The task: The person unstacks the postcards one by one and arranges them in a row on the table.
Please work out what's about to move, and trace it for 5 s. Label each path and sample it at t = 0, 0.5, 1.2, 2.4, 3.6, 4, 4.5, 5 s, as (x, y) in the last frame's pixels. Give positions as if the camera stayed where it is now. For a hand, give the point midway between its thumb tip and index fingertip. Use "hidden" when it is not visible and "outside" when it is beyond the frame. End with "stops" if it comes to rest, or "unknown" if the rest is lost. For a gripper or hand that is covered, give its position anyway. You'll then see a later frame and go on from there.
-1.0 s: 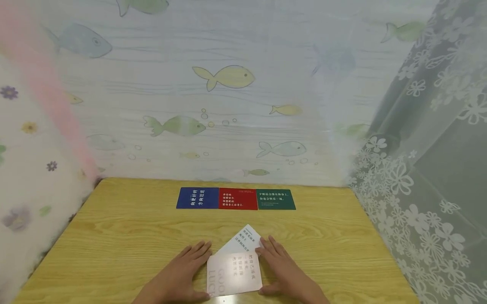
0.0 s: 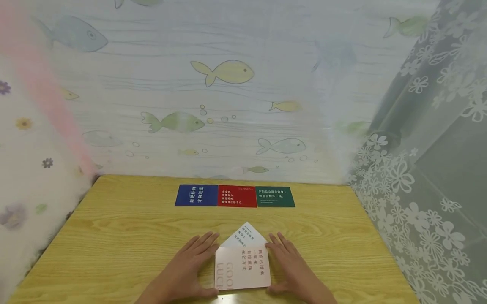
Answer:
pink postcard: (242, 268) (257, 263) (281, 254) (306, 216) (311, 199) stops
left hand: (218, 268) (233, 265) (258, 253) (286, 215) (293, 199) stops
right hand: (264, 268) (277, 262) (299, 255) (319, 218) (322, 201) stops

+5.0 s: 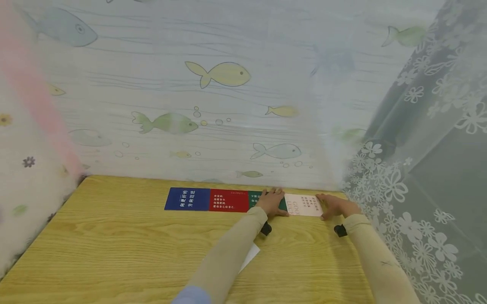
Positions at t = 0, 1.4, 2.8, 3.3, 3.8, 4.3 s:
white postcard: (250, 254) (229, 271) (223, 291) (223, 292) (222, 296) (219, 298)
left hand: (285, 203) (222, 270) (207, 264) (208, 265) stops
right hand: (317, 207) (249, 263) (249, 270) stops

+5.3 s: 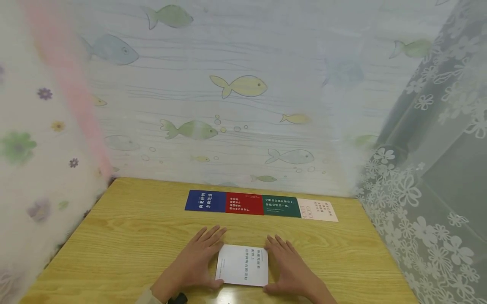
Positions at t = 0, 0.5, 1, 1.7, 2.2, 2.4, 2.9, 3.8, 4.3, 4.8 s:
white postcard: (243, 265) (242, 263) (240, 261) (234, 256) (226, 252) (223, 251) (215, 247) (199, 241) (189, 233) (179, 224)
left hand: (222, 264) (220, 261) (219, 259) (211, 254) (203, 250) (200, 250) (191, 245) (176, 241) (166, 232) (158, 225)
right hand: (260, 266) (260, 266) (259, 262) (255, 258) (248, 254) (245, 252) (236, 248) (219, 242) (209, 232) (199, 224)

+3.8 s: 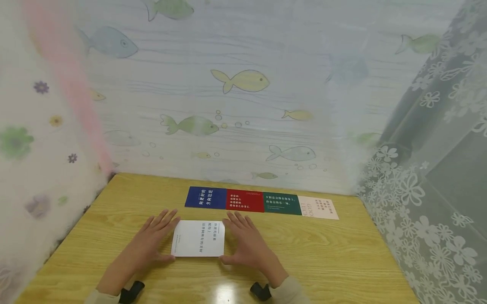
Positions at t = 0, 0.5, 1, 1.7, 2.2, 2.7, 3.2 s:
white postcard: (199, 238) (189, 230) (179, 221) (171, 207) (167, 198) stops
left hand: (176, 238) (166, 229) (158, 221) (151, 206) (148, 197) stops
right hand: (219, 239) (209, 229) (199, 221) (188, 208) (183, 199) stops

